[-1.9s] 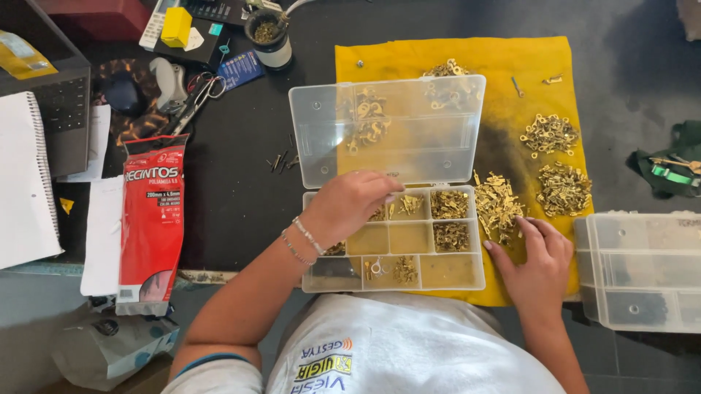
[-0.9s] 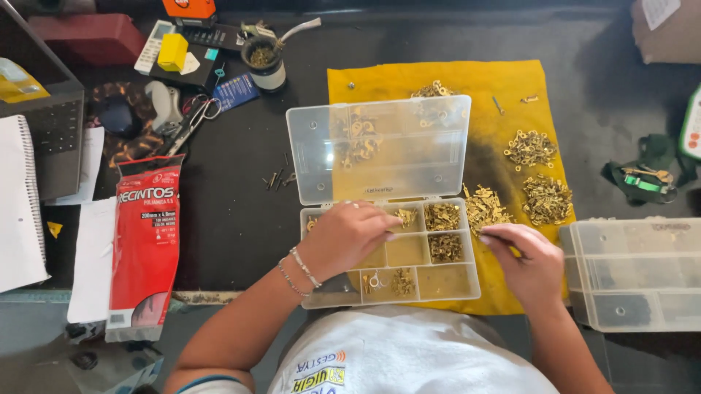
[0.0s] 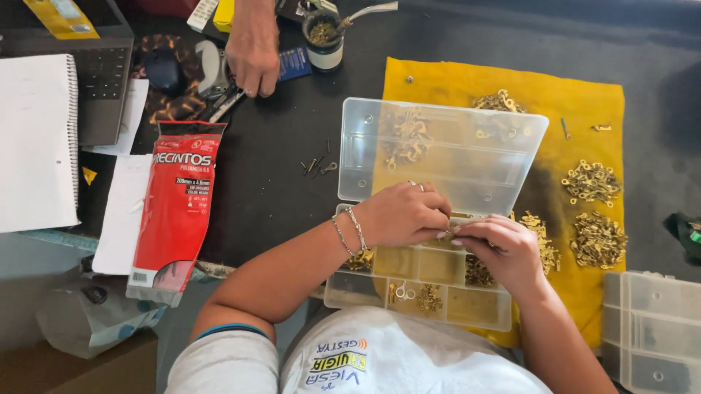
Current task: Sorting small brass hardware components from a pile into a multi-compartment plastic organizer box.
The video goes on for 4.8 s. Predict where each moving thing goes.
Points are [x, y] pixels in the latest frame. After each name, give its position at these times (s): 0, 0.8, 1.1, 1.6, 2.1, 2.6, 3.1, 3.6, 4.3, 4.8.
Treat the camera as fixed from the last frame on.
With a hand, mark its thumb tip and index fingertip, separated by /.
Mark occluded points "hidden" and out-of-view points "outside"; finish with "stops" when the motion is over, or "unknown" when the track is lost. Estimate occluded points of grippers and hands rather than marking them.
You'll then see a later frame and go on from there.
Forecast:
small brass piece: hidden hidden hidden [541, 224] [447, 216] [449, 230] hidden hidden hidden hidden
small brass piece: hidden hidden hidden hidden hidden hidden hidden [529, 220] [447, 224] [454, 222]
right hand: [452, 237]/[455, 233] [510, 224]/[512, 209] [528, 238]/[537, 220] [548, 228]/[545, 223] [453, 223]/[455, 213] [471, 227]/[472, 221] [518, 230]/[530, 215] [529, 225]/[536, 215] [454, 234]/[455, 219] [460, 229]/[462, 216]

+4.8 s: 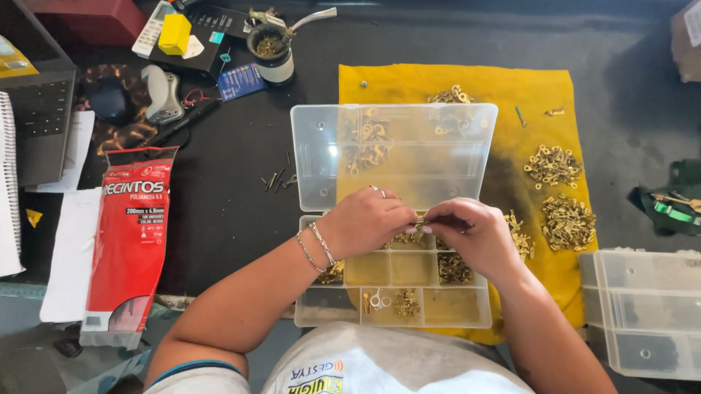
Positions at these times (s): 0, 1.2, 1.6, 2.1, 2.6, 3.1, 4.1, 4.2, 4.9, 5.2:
small brass piece: hidden hidden hidden hidden [496, 209] [411, 228] hidden hidden hidden hidden
left hand: [413, 226]/[408, 220] [408, 222]/[400, 223] [410, 224]/[410, 222] [412, 228]/[409, 225] [411, 228]/[406, 226] [406, 207]/[402, 208] stops
right hand: [427, 229]/[428, 215] [463, 205]/[462, 191] [492, 226]/[494, 211] [492, 221]/[494, 211] [497, 215]/[503, 208] [417, 232]/[414, 227] [484, 228]/[486, 212] [490, 226]/[492, 215] [504, 223]/[508, 204] [508, 215]/[521, 194]

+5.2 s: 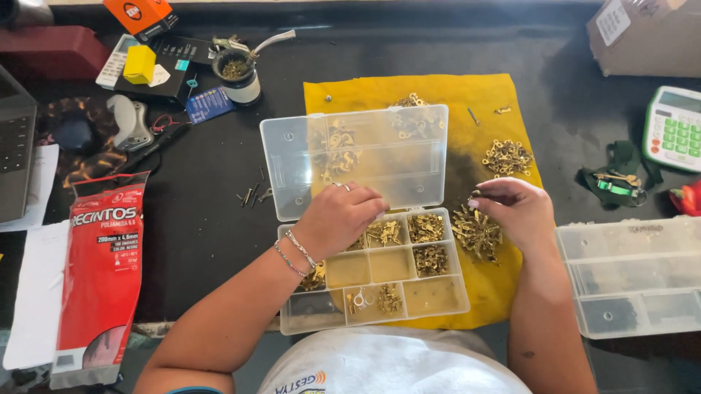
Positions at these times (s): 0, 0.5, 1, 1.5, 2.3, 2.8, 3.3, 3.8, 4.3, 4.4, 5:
small brass piece: [475, 194] [470, 197] [430, 209] [395, 219] [390, 216] hidden hidden hidden hidden hidden hidden
small brass piece: hidden hidden hidden hidden hidden hidden [471, 216] [471, 206] [390, 216] stops
left hand: [378, 208]/[382, 207] [378, 208]/[381, 208] [391, 225]/[387, 210] [385, 225]/[381, 222] [385, 218]/[370, 219] [379, 206]/[371, 211] [376, 205]/[373, 210] [381, 209]/[379, 211] [388, 229]/[383, 219] stops
right hand: [473, 206]/[482, 186] [472, 207]/[476, 195] [433, 219]/[435, 205] [401, 225]/[400, 211] [403, 228]/[399, 215] [424, 209]/[421, 193] [475, 221]/[474, 212] [473, 213]/[475, 198] [395, 225]/[395, 213] [396, 223]/[398, 213] [401, 224]/[401, 214]

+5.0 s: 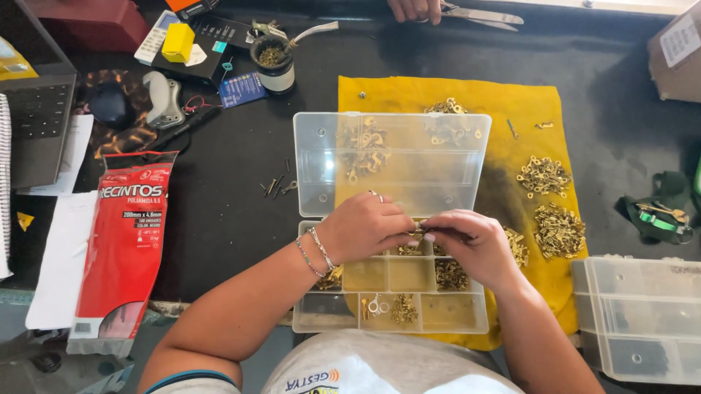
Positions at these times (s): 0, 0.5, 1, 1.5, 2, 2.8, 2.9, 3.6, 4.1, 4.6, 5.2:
small brass piece: hidden hidden hidden hidden hidden hidden hidden hidden [510, 242] [419, 239] hidden
left hand: [415, 236]/[407, 229] [415, 236]/[407, 230] [411, 239]/[411, 232] [411, 240]/[411, 232] [412, 236]/[410, 233] [412, 229]/[404, 234] [410, 228]/[401, 233] [388, 222]/[396, 235] [397, 223]/[400, 236] [415, 248]/[410, 240] [405, 238]/[406, 232]
right hand: [426, 236]/[427, 226] [425, 240]/[426, 221] [421, 244]/[422, 225] [428, 234]/[424, 229] [427, 231]/[429, 229] [440, 221]/[436, 218] [448, 218]/[442, 215] [504, 252]/[507, 244] [517, 246]/[515, 244] [426, 247]/[424, 241] [516, 257]/[515, 251]

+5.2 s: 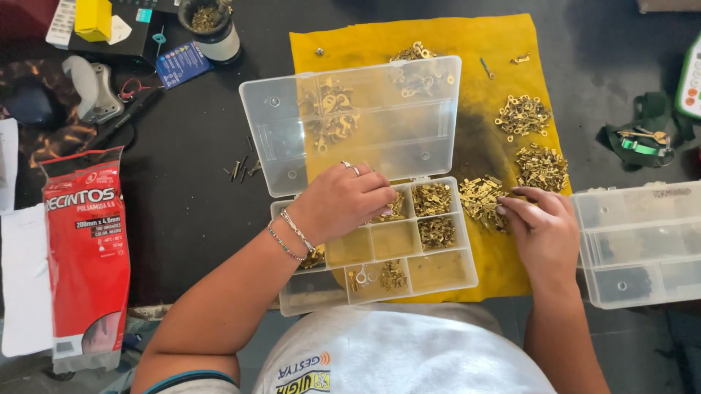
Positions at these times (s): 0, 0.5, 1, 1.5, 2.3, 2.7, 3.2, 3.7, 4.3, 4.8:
small brass piece: [499, 204] [487, 200] [402, 197] hidden hidden hidden hidden hidden hidden hidden
left hand: [387, 203]/[387, 197] [393, 209]/[392, 205] [393, 201]/[381, 200] [390, 205]/[375, 206] [388, 204]/[387, 199] [388, 203]/[387, 198] [389, 203]/[388, 197] [396, 206]/[393, 199] [394, 203]/[377, 204] [388, 200]/[385, 196]
right hand: [504, 206]/[502, 200] [501, 204]/[492, 199] [416, 199]/[412, 191] [501, 213]/[507, 196] [523, 226]/[519, 225] [498, 222]/[502, 218] [495, 224]/[500, 220] [502, 218]/[501, 217] [443, 197]/[442, 183] [513, 230]/[512, 224]

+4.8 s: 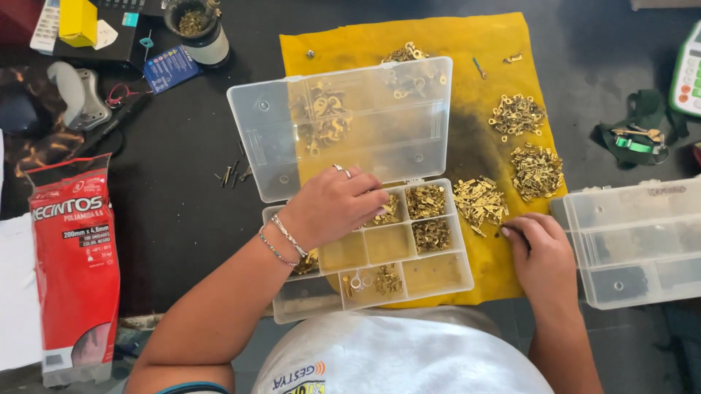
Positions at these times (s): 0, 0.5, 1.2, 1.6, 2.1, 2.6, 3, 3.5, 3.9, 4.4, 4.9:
small brass piece: [479, 231] [477, 231] [397, 202] [388, 203] hidden hidden hidden hidden hidden hidden hidden
small brass piece: hidden hidden hidden hidden hidden hidden [501, 196] [491, 202] [390, 201] hidden hidden
left hand: [381, 204]/[379, 200] [373, 196]/[374, 203] [392, 217]/[386, 200] [381, 202]/[375, 199] [377, 198]/[370, 201] [378, 197]/[371, 202] [378, 198]/[371, 201] [386, 205]/[379, 202] [389, 205]/[376, 193] [384, 194]/[371, 193] [382, 194]/[372, 193]
right hand: [509, 230]/[508, 224] [479, 241]/[488, 230] [410, 205]/[406, 195] [396, 210]/[391, 194] [506, 218]/[511, 201] [506, 198]/[505, 192] [507, 199]/[508, 193] [502, 203]/[497, 197] [402, 204]/[399, 197] [498, 176]/[496, 163] [497, 185]/[496, 181]

